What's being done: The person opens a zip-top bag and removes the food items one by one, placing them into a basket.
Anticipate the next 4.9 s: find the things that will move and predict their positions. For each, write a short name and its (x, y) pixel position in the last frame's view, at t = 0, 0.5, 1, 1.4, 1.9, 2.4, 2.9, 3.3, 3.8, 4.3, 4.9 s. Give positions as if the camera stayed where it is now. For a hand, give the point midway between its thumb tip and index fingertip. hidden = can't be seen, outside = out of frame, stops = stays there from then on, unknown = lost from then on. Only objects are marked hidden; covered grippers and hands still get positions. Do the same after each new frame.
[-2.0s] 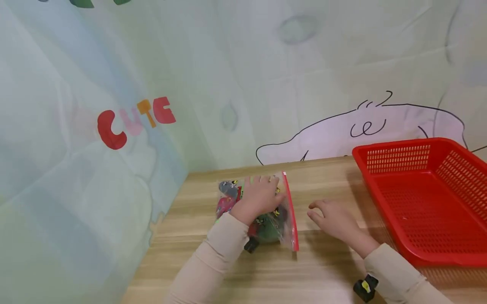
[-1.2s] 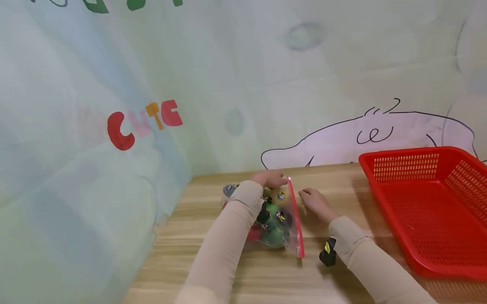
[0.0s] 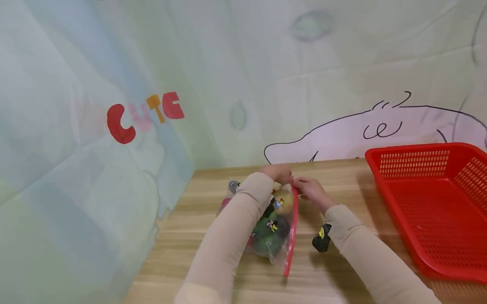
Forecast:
clear printed zip-top bag with red zipper: (262, 222) (253, 226) (251, 228) (250, 231) (251, 232) (253, 233) stops
left hand: (281, 181) (281, 181) (280, 184) (282, 190) (285, 193) (284, 188) (284, 187) (283, 184) (281, 182) (278, 180) (278, 179)
right hand: (282, 182) (281, 185) (282, 192) (284, 205) (286, 213) (286, 218) (285, 228) (285, 246) (286, 259) (287, 271) (287, 277)

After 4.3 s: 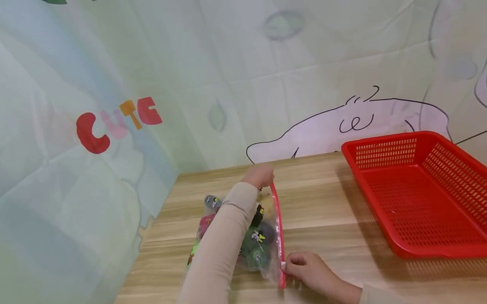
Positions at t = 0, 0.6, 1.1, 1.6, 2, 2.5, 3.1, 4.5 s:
left hand: (261, 179) (261, 178) (264, 182) (273, 188) (273, 211) (268, 208) (268, 211) (266, 205)
right hand: (274, 269) (275, 274) (272, 238) (269, 228) (271, 231) (274, 237) (274, 227) (261, 213)

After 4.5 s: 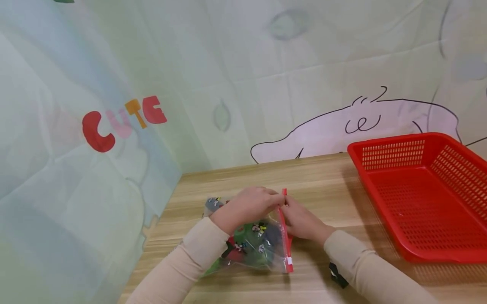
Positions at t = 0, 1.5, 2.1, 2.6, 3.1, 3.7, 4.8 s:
yellow potato: hidden (301, 218) (312, 212) (332, 199) (370, 180) (410, 182) (383, 179)
right hand: (265, 213) (289, 216) (301, 211) (320, 199) (354, 180) (387, 178) (363, 175)

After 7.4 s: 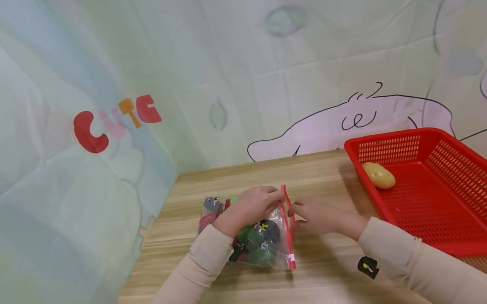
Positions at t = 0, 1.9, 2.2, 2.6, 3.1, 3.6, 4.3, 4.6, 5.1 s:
dark, almost black avocado: (270, 231) hidden hidden (282, 225) (289, 222) (292, 222) (305, 220) (314, 214) (322, 194)

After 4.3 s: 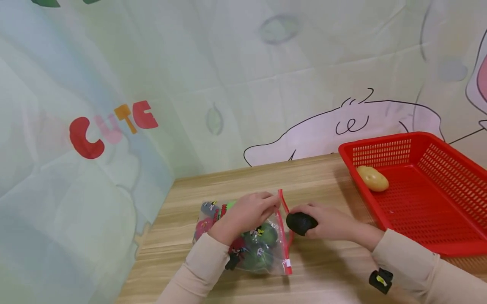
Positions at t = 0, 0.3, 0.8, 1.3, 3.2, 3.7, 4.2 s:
dark, almost black avocado: (301, 223) (310, 216) (319, 197) (336, 176) hidden hidden (394, 175)
right hand: (288, 222) (295, 216) (304, 197) (318, 176) unknown

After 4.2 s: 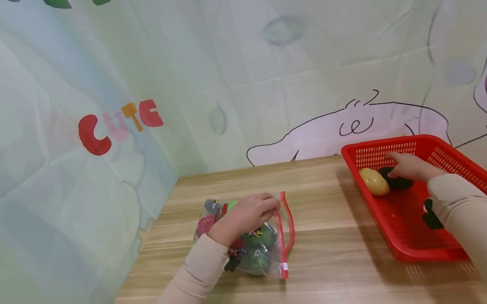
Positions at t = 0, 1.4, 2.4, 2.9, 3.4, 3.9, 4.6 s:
green avocado: (264, 235) (264, 235) (264, 235) (264, 235) (274, 230) (284, 225) (300, 215)
right hand: (373, 165) (295, 200) unknown

